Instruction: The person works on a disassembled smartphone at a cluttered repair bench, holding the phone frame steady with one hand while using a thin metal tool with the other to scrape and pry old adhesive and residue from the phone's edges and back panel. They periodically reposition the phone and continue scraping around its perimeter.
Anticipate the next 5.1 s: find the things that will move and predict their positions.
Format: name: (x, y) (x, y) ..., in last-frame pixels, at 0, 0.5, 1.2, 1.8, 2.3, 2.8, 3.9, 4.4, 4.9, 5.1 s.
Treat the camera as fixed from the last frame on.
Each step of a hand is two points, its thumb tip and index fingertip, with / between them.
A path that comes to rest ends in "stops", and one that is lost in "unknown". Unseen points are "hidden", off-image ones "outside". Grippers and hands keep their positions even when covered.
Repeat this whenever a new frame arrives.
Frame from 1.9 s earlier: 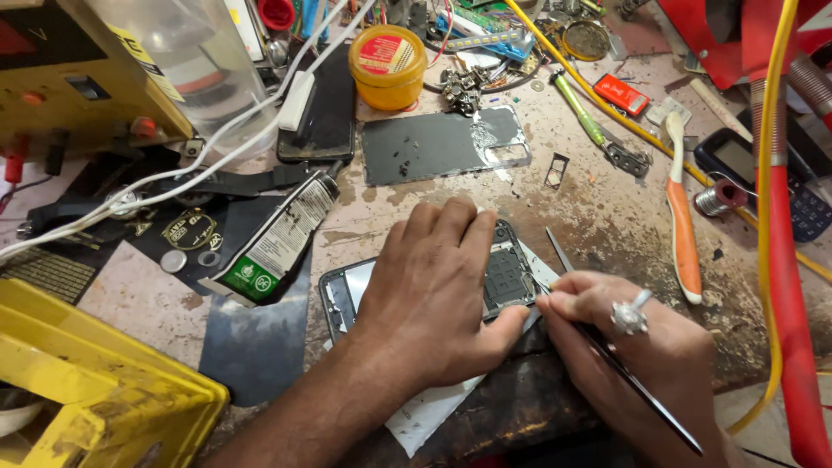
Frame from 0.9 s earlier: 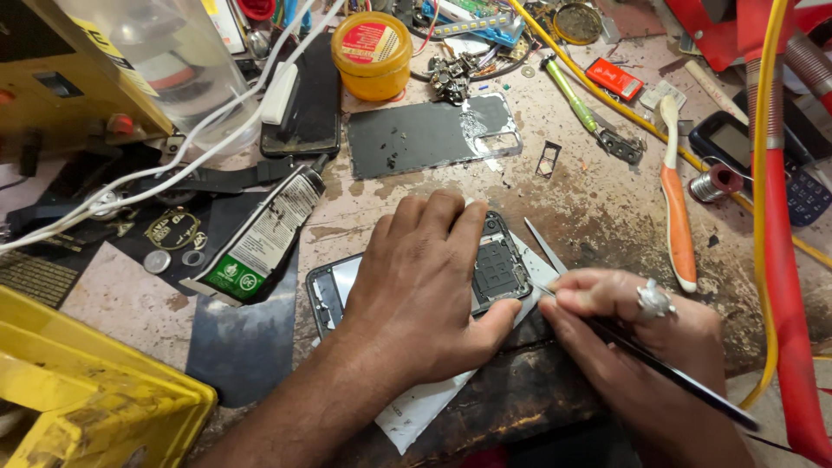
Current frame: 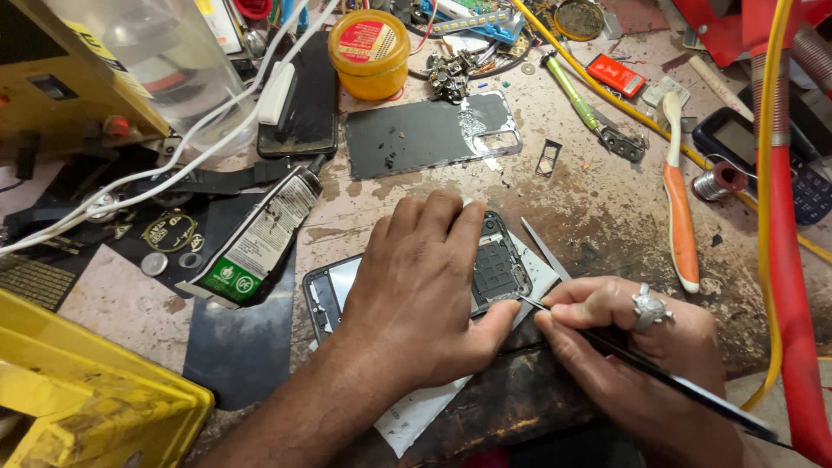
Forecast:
long metal tweezers: (647, 368) (652, 377) (624, 332) (659, 334) (655, 330) (647, 319) (645, 341) (621, 336) (623, 353) (608, 330)
right hand: (544, 322)/(565, 319) (551, 322)/(569, 319) (539, 288)/(557, 281) (555, 304)/(567, 301) (557, 300)/(563, 289) (553, 297)/(566, 293) (543, 296)/(563, 292) (536, 282)/(555, 276) (538, 288)/(559, 281) (530, 278)/(550, 269)

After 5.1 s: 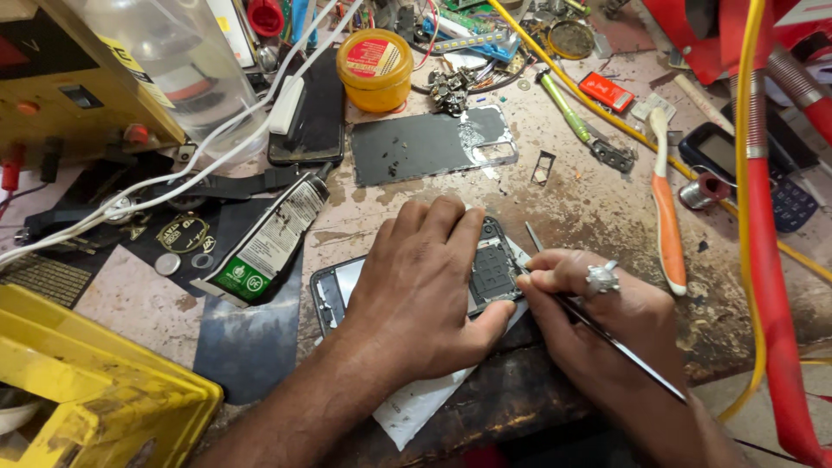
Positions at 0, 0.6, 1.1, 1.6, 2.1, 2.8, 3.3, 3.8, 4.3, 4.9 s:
long metal tweezers: (602, 334) (695, 282) (674, 286) (666, 298) (664, 297) (663, 325) (611, 346) (606, 345) (622, 336) (591, 337)
left hand: (502, 311)/(469, 210) (519, 322)/(515, 245) (518, 314)/(505, 301) (514, 284)/(504, 278) (503, 275)/(496, 263) (566, 343)/(550, 298) (524, 321)/(467, 197) (517, 309)/(472, 207) stops
right hand: (526, 284)/(546, 274) (592, 278)/(599, 252) (573, 292)/(577, 263) (565, 299)/(574, 265) (563, 295)/(572, 262) (566, 340)/(569, 312) (544, 308)/(551, 282) (547, 309)/(547, 291) (553, 299)/(555, 287) (537, 291)/(536, 289)

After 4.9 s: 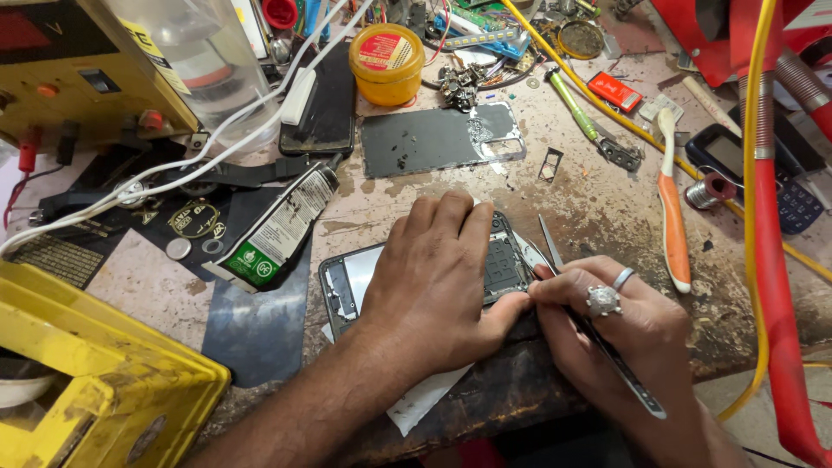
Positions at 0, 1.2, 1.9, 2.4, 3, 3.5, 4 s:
long metal tweezers: (594, 334) (577, 322) (556, 287) (568, 321) (590, 253) (581, 266) (604, 275)
right hand: (541, 288)/(540, 286) (536, 302)/(539, 275) (523, 273)/(528, 251) (526, 290)/(530, 263) (537, 241)/(523, 227) (539, 250)/(531, 230) (553, 263)/(539, 249)

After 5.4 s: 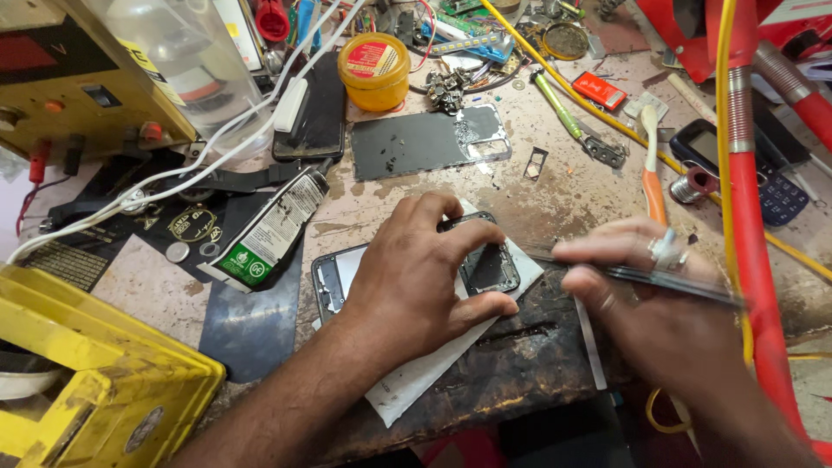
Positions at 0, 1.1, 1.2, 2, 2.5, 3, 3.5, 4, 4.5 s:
long metal tweezers: (640, 277) (609, 286) (609, 279) (599, 258) (621, 267) (630, 269) (627, 286) (618, 306) (601, 314)
left hand: (513, 316)/(495, 240) (513, 318)/(500, 243) (513, 318)/(500, 243) (491, 247)/(489, 238) (490, 219)/(480, 220) (538, 279)/(504, 292) outside (511, 313)/(498, 238) (503, 313)/(507, 255)
right hand: (566, 282)/(567, 250) (549, 277)/(563, 266) (547, 270)/(560, 262) (547, 259)/(550, 247) (560, 256)/(569, 248) (565, 255)/(573, 246) (561, 275)/(573, 270) (551, 283)/(562, 272) (537, 285)/(548, 276)

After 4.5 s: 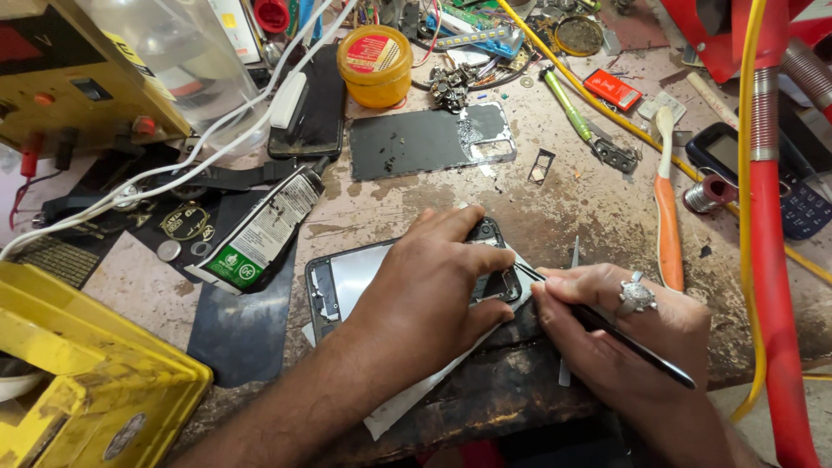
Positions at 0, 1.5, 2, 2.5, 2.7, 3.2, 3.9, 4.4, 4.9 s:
long metal tweezers: (605, 325) (603, 299) (607, 307) (617, 312) (612, 308) (617, 306) (610, 317) (595, 310) (596, 315)
left hand: (503, 319)/(509, 260) (509, 319)/(494, 236) (509, 315)/(506, 248) (515, 314)/(493, 206) (514, 314)/(506, 241) (511, 316)/(513, 253) (518, 321)/(488, 180) (519, 318)/(486, 186) (523, 319)/(486, 187)
right hand: (539, 292)/(551, 283) (543, 278)/(554, 265) (546, 282)/(562, 274) (552, 283)/(564, 273) (552, 282)/(566, 275) (550, 284)/(564, 273) (545, 289)/(557, 276) (538, 283)/(558, 274) (538, 285)/(562, 282)

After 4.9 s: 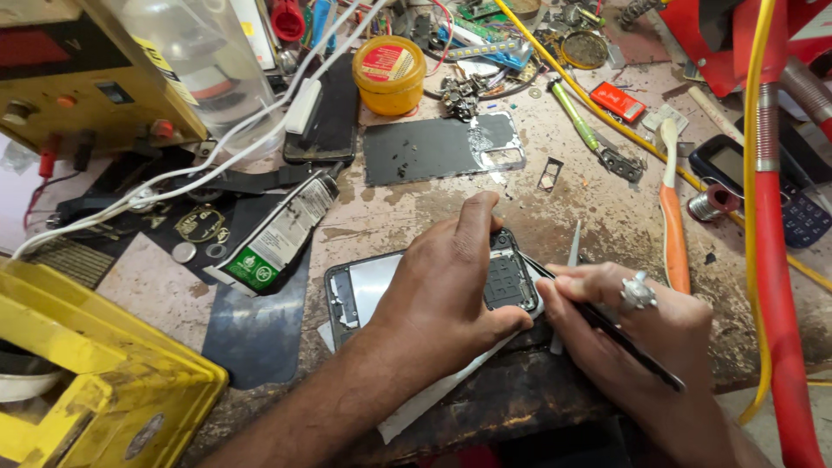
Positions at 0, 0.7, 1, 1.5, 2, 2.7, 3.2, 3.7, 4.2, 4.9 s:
long metal tweezers: (602, 321) (609, 323) (603, 313) (614, 311) (614, 313) (607, 333) (598, 350) (611, 330) stops
left hand: (529, 325)/(493, 194) (530, 324)/(494, 196) (528, 325)/(493, 198) (529, 327)/(493, 198) (530, 326)/(497, 199) (526, 324)/(502, 224) (525, 320)/(497, 214) stops

